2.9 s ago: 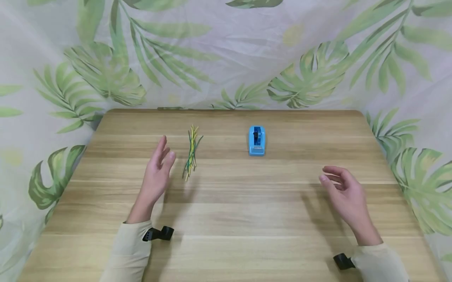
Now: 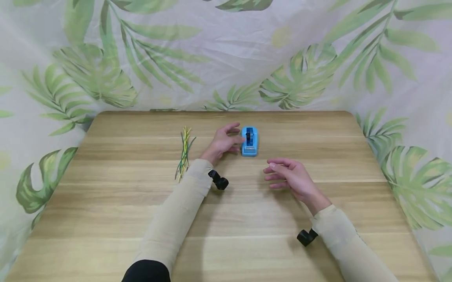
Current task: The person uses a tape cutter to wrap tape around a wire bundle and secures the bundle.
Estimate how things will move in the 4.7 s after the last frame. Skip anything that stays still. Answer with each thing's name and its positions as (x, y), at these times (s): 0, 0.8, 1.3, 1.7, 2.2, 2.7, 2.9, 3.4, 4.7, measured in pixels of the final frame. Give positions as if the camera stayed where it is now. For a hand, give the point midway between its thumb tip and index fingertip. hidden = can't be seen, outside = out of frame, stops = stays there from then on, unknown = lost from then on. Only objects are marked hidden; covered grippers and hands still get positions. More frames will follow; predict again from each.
right hand: (260, 163) (254, 161) (252, 154) (248, 147) (245, 145) (242, 146) stops

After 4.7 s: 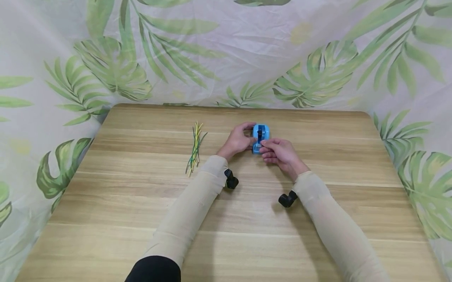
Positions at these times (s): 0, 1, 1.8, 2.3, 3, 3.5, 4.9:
right hand: (252, 143) (253, 142) (253, 145) (253, 147) (253, 149) (252, 151) (252, 155)

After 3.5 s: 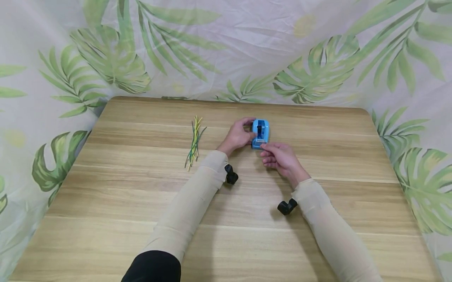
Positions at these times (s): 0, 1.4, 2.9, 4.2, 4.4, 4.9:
clear tape strip: (260, 141) (261, 144) (261, 146) (260, 148) stops
right hand: (252, 146) (252, 150) (252, 153) (252, 157) stops

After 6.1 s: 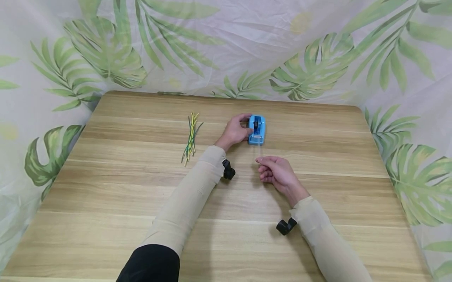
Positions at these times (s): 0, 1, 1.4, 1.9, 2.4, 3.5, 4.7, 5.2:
right hand: (249, 160) (249, 162) (249, 164) (249, 165) (250, 166) (249, 170) (250, 174) (250, 175)

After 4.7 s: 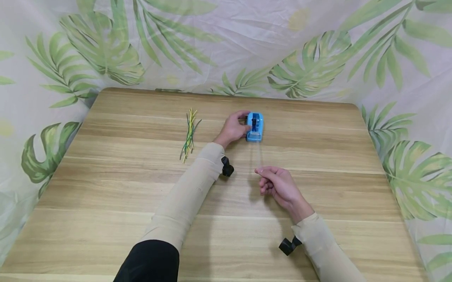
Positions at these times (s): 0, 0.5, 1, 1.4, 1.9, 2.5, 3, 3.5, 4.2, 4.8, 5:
left hand: (242, 120) (242, 120) (242, 120) (242, 120) (242, 120) (242, 120) (242, 119) (242, 120) (196, 122) (183, 131) (182, 132)
right hand: (248, 171) (248, 172) (248, 176) (248, 180) (250, 182) (247, 184) stops

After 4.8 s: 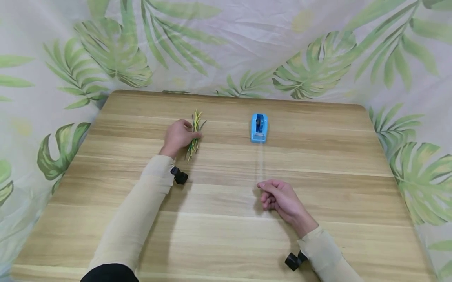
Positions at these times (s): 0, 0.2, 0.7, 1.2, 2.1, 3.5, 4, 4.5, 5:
green and yellow wire bundle: (194, 136) (193, 136) (192, 135) (192, 135) (190, 134) (195, 143) (206, 150) (217, 159) (226, 162)
left hand: (188, 131) (187, 133) (186, 134) (187, 134) (186, 133) (194, 141) (202, 153) (212, 160) (221, 162)

